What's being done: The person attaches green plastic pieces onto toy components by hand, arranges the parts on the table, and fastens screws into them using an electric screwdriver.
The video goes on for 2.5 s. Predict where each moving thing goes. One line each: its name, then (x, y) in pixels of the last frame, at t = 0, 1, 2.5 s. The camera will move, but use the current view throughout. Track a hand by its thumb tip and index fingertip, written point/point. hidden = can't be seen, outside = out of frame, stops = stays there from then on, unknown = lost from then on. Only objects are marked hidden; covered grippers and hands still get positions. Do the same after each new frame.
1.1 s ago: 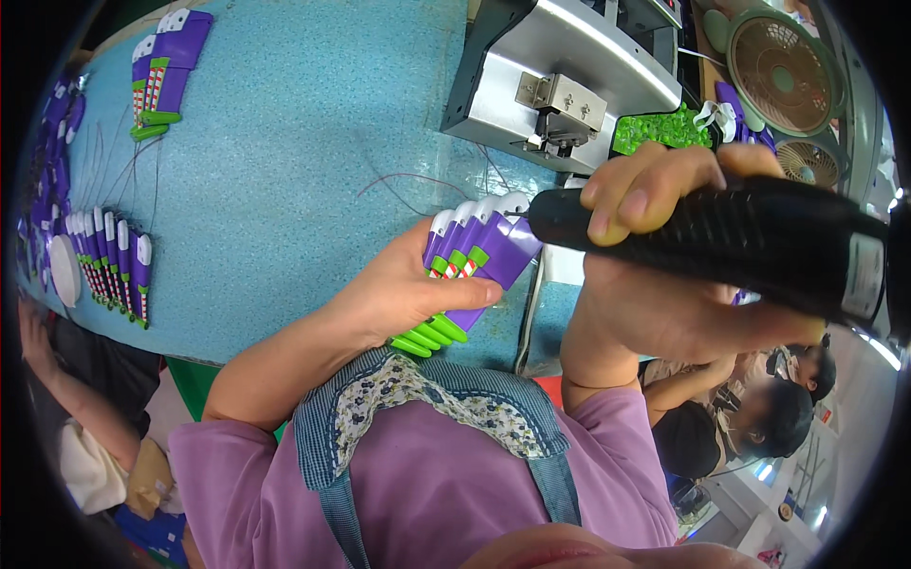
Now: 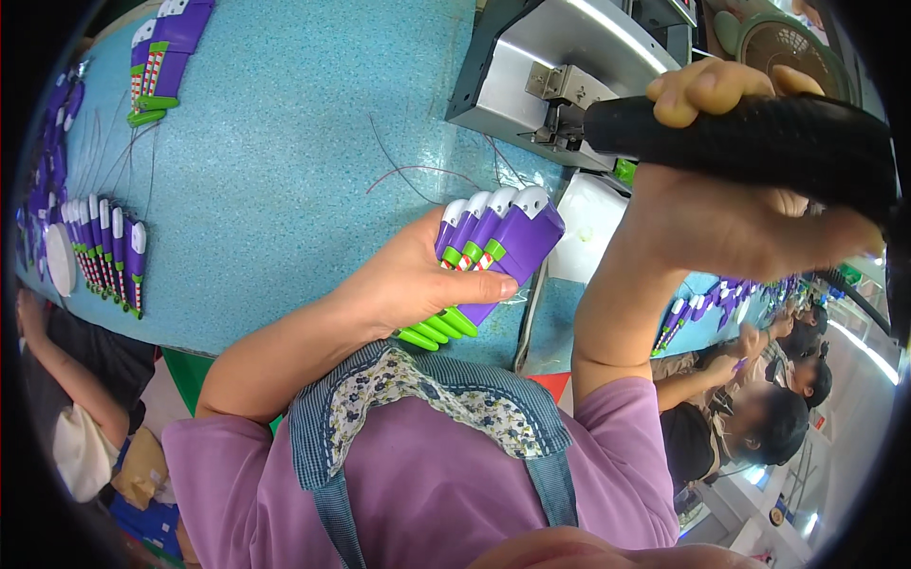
black electric screwdriver: (747, 145) (743, 161) (744, 215)
bunch of purple, white and green toy parts: (484, 262) (491, 265) (459, 238)
left hand: (519, 290)/(514, 229) (533, 294)/(521, 231) (499, 278)/(480, 240)
right hand: (857, 291)/(802, 72) (853, 301)/(794, 78) (830, 360)/(825, 131)

